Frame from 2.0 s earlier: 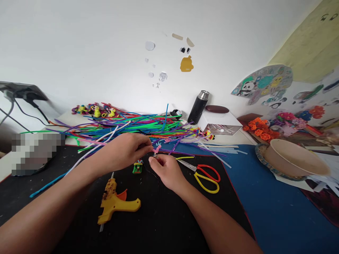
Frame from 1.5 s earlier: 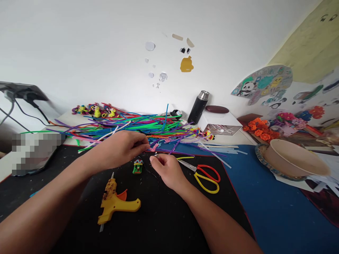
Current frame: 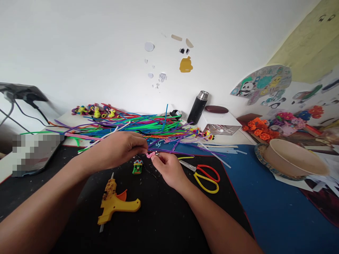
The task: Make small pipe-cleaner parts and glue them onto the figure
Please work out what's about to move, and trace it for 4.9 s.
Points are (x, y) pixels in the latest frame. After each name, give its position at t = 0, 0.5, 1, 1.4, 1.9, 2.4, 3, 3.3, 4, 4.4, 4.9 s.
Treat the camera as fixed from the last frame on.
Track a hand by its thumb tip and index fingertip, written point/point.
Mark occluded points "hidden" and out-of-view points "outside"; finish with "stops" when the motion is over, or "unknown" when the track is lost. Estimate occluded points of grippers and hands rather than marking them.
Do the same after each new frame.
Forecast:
long pink pipe cleaner: (150, 155) (148, 150) (149, 150) (151, 155) (149, 138) (175, 134) (180, 128) (168, 114) (169, 116) (171, 120) (172, 121)
pink lighter: (157, 155) (154, 157) (164, 148) (161, 151) (159, 158) (162, 150) (159, 154) (156, 154) (152, 163) (150, 167) (150, 166)
left hand: (145, 148)/(143, 155) (143, 144)/(142, 149) (146, 144)/(144, 150) (149, 150)/(146, 156) (147, 152)/(143, 157) (149, 138)/(150, 138) (154, 151)/(153, 155) (153, 148)/(149, 152) (149, 151)/(144, 156) (148, 152)/(145, 157) (150, 154)/(145, 158)
right hand: (151, 156)/(162, 166) (147, 158)/(159, 168) (157, 145)/(158, 155) (153, 149)/(160, 158) (148, 157)/(159, 163) (153, 151)/(154, 155) (147, 155)/(153, 160) (148, 154)/(150, 162) (143, 164)/(158, 174) (141, 168)/(154, 177) (142, 168)/(153, 177)

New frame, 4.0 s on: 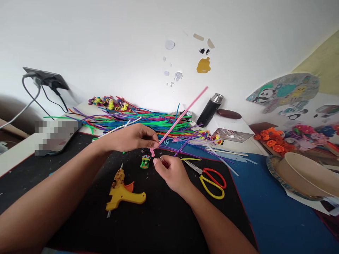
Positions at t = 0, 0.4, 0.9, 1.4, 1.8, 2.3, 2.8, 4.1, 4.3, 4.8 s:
long pink pipe cleaner: (183, 115) (184, 120) (186, 121) (185, 121) (187, 124) (188, 127) (187, 128) (131, 102) (132, 104) (137, 111)
pink lighter: (160, 159) (158, 163) (159, 163) (159, 162) (159, 162) (158, 161) (158, 162) (176, 148) (178, 147) (183, 146)
left hand: (161, 147)/(154, 151) (159, 149)/(155, 153) (161, 150)/(155, 154) (160, 150)/(156, 154) (161, 153)/(158, 157) (161, 154)/(158, 158) (161, 155)/(158, 159) (167, 139)/(159, 138) (170, 141)/(162, 141) (175, 146)/(165, 145)
right hand: (153, 159)/(165, 171) (150, 163)/(161, 174) (151, 163)/(161, 173) (150, 164)/(160, 174) (151, 163)/(160, 173) (151, 162)/(160, 172) (150, 163)/(160, 172) (167, 145)/(168, 151) (169, 143)/(169, 149) (174, 142)/(173, 147)

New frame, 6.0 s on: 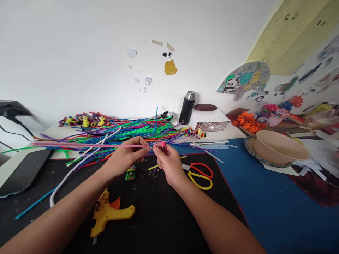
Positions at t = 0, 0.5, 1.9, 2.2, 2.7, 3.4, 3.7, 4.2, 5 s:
long pink pipe cleaner: (90, 145) (86, 145) (87, 141) (84, 138) (86, 139) (95, 136) (94, 141) (111, 125) (107, 131)
left hand: (154, 147)/(147, 150) (157, 149)/(150, 152) (158, 152)/(150, 154) (155, 149)/(147, 151) (157, 150)/(148, 153) (156, 156)/(148, 157) (157, 152)/(150, 155) (148, 148)/(144, 149) (151, 147)/(146, 148)
right hand: (152, 146)/(154, 147) (150, 148)/(152, 150) (153, 146)/(158, 154) (155, 143)/(159, 152) (151, 147)/(154, 150) stops

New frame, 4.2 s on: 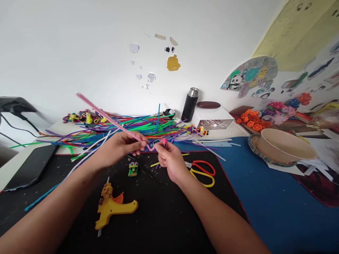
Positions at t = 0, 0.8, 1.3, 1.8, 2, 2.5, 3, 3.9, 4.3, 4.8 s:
long pink pipe cleaner: (114, 122) (110, 127) (75, 181) (105, 187) (94, 197) (107, 205) (112, 192) (99, 191) (101, 183) (112, 199)
pink lighter: (165, 143) (163, 145) (155, 152) (154, 152) (156, 151) (155, 152) (162, 147) (159, 148) stops
right hand: (153, 144)/(158, 148) (152, 144)/(157, 148) (145, 154)/(152, 159) (145, 153)/(152, 159) (146, 152)/(152, 157) (146, 153)/(154, 159) (151, 148)/(158, 154) (149, 149)/(154, 154) stops

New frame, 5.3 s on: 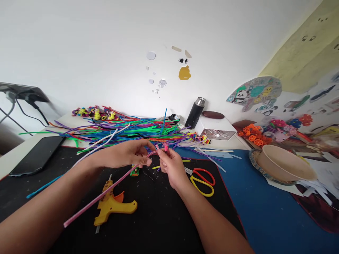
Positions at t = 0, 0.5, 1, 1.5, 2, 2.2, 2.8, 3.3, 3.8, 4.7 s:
long pink pipe cleaner: (111, 188) (107, 170) (107, 172) (101, 164) (95, 161) (98, 160) (106, 163) (108, 162) (108, 163) (106, 164)
pink lighter: (166, 150) (167, 148) (165, 149) (152, 158) (142, 154) (146, 155) stops
red and yellow scissors: (197, 177) (197, 177) (197, 177) (197, 177) (197, 177) (195, 176) (191, 174) (193, 177) (192, 189) (156, 163)
left hand: (154, 162)/(156, 154) (155, 152)/(148, 159) (157, 155)/(145, 163) (150, 141)/(133, 151) (144, 138)/(137, 148) (145, 138)/(137, 148) (151, 140)/(138, 150) (150, 140)/(135, 149) (152, 142)/(139, 150) (149, 139)/(139, 150)
right hand: (157, 148)/(160, 154) (159, 147)/(158, 151) (157, 148)/(159, 153) (148, 157)/(149, 159) (143, 158)/(147, 154) (163, 160)/(164, 156) (201, 180)/(193, 172) (200, 188)/(194, 177) (193, 190)/(189, 195) (163, 167)/(156, 168)

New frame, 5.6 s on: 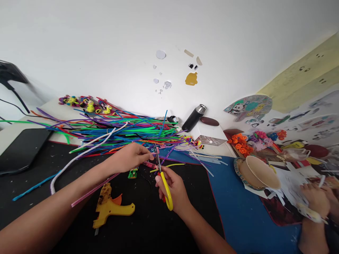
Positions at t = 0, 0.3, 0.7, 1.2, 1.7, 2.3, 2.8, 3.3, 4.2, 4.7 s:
long pink pipe cleaner: (110, 179) (111, 179) (110, 180) (110, 184) (107, 192) (106, 199) (148, 144) hidden hidden hidden
red and yellow scissors: (163, 180) (164, 179) (165, 180) (164, 183) (164, 180) (163, 180) (186, 182) (192, 179) (195, 183) (195, 183)
left hand: (158, 157)/(144, 165) (158, 157)/(145, 165) (156, 159)/(147, 167) (156, 165)/(141, 170) (152, 162)/(146, 171) (151, 159)/(146, 168) (144, 146)/(144, 146) (159, 156)/(162, 160) (159, 156)/(154, 153) (157, 155)/(154, 149)
right hand: (152, 177)/(153, 170) (153, 176)/(153, 169) (152, 177)/(154, 169) (153, 180)/(152, 179) (154, 178)/(152, 178) (154, 177)/(152, 179) (177, 181)/(174, 177) (191, 180)/(190, 173) (160, 156)/(156, 160) (154, 151)/(152, 156)

